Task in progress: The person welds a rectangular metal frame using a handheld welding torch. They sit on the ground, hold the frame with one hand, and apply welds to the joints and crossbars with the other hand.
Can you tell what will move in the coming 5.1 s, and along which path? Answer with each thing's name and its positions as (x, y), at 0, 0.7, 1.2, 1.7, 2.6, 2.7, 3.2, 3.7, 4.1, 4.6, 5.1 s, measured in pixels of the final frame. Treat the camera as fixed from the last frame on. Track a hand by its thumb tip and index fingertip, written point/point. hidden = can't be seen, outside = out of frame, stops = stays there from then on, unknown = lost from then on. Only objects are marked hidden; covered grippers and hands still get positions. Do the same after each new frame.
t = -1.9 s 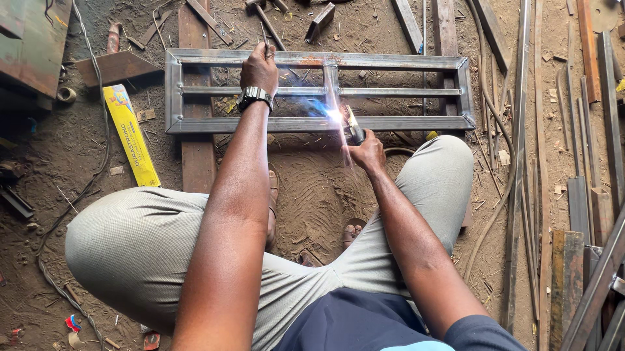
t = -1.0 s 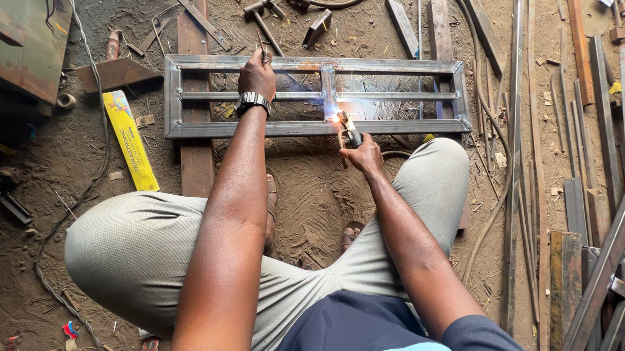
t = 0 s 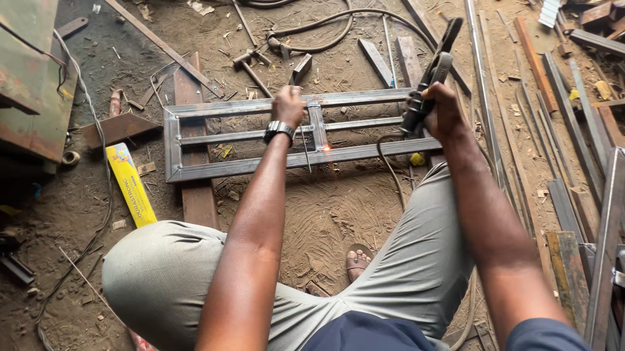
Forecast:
black electrode holder (welding torch): (430, 83) (418, 98) (404, 105) (399, 99) (385, 74) (380, 75) (302, 59) (246, 96) (253, 108) (249, 114) (248, 113)
thin welding electrode rod: (301, 129) (341, 85) (319, 93) (310, 95) (272, 46) (266, 45) (218, 34) (183, 87) (191, 92) (196, 96) (194, 97)
left hand: (297, 83)/(300, 93) (344, 84)/(346, 90) (337, 89)/(332, 91) (338, 89)/(329, 88) (260, 50)/(237, 59) (251, 46)/(223, 51) (214, 64)/(195, 59) unknown
right hand: (424, 94)/(422, 86) (424, 120)/(435, 110) (408, 131)/(413, 114) (401, 122)/(408, 115) (397, 93)/(389, 84) (390, 91)/(379, 80) (297, 88)/(305, 78) (252, 131)/(256, 92) (256, 143)/(261, 101) stops

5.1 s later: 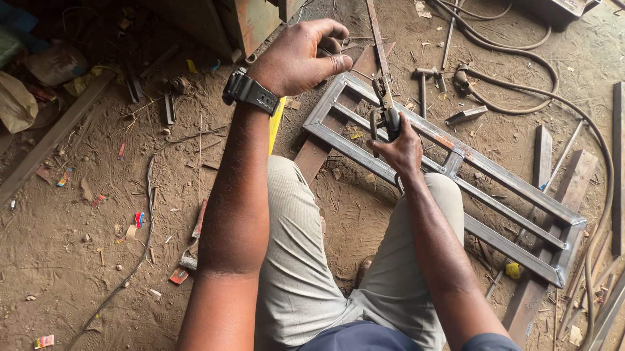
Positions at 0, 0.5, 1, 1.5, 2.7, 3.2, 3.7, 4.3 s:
black electrode holder (welding torch): (389, 116) (398, 116) (405, 117) (390, 117) stops
thin welding electrode rod: (359, 74) (369, 76) (375, 71) (360, 74) stops
left hand: (350, 61)/(345, 33) (343, 64)/(338, 34) (342, 66)/(336, 34) stops
right hand: (372, 143)/(404, 113) (378, 138)/(400, 122) (384, 139)/(407, 122) (373, 144)/(396, 119) stops

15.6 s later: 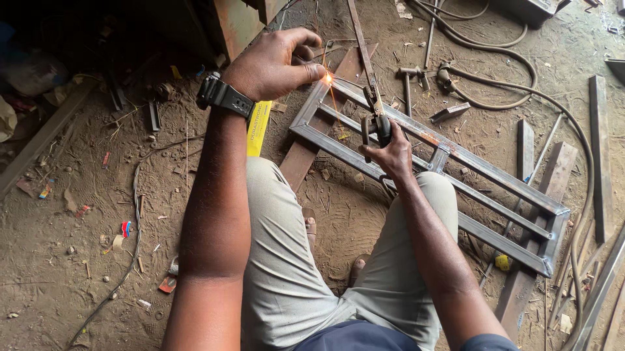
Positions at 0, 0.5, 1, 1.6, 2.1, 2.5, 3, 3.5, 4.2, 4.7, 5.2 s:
black electrode holder (welding torch): (379, 121) (378, 122) (378, 123) (394, 132) (382, 118) (376, 122) stops
thin welding electrode rod: (349, 83) (347, 85) (347, 86) (367, 89) (352, 77) (346, 86) stops
right hand: (363, 148)/(388, 120) (360, 150)/(388, 123) (361, 151)/(388, 123) (384, 134)/(395, 128) (366, 148)/(388, 123) (361, 152)/(383, 126) stops

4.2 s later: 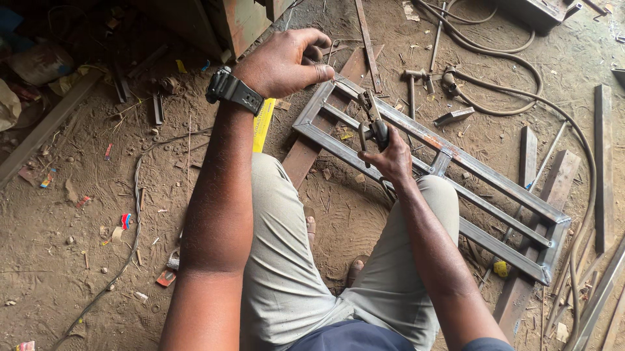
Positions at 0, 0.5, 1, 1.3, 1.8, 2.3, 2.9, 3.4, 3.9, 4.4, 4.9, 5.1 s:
black electrode holder (welding torch): (375, 125) (376, 125) (375, 126) (375, 126) (381, 123) (374, 145) (371, 147) stops
thin welding electrode rod: (348, 88) (351, 90) (350, 89) (349, 89) (353, 88) (341, 106) (339, 110) stops
right hand: (361, 155)/(383, 126) (361, 156)/(382, 128) (361, 156)/(382, 128) (361, 156)/(383, 128) (365, 154)/(386, 127) (363, 177)/(385, 144) (364, 181)/(384, 143) stops

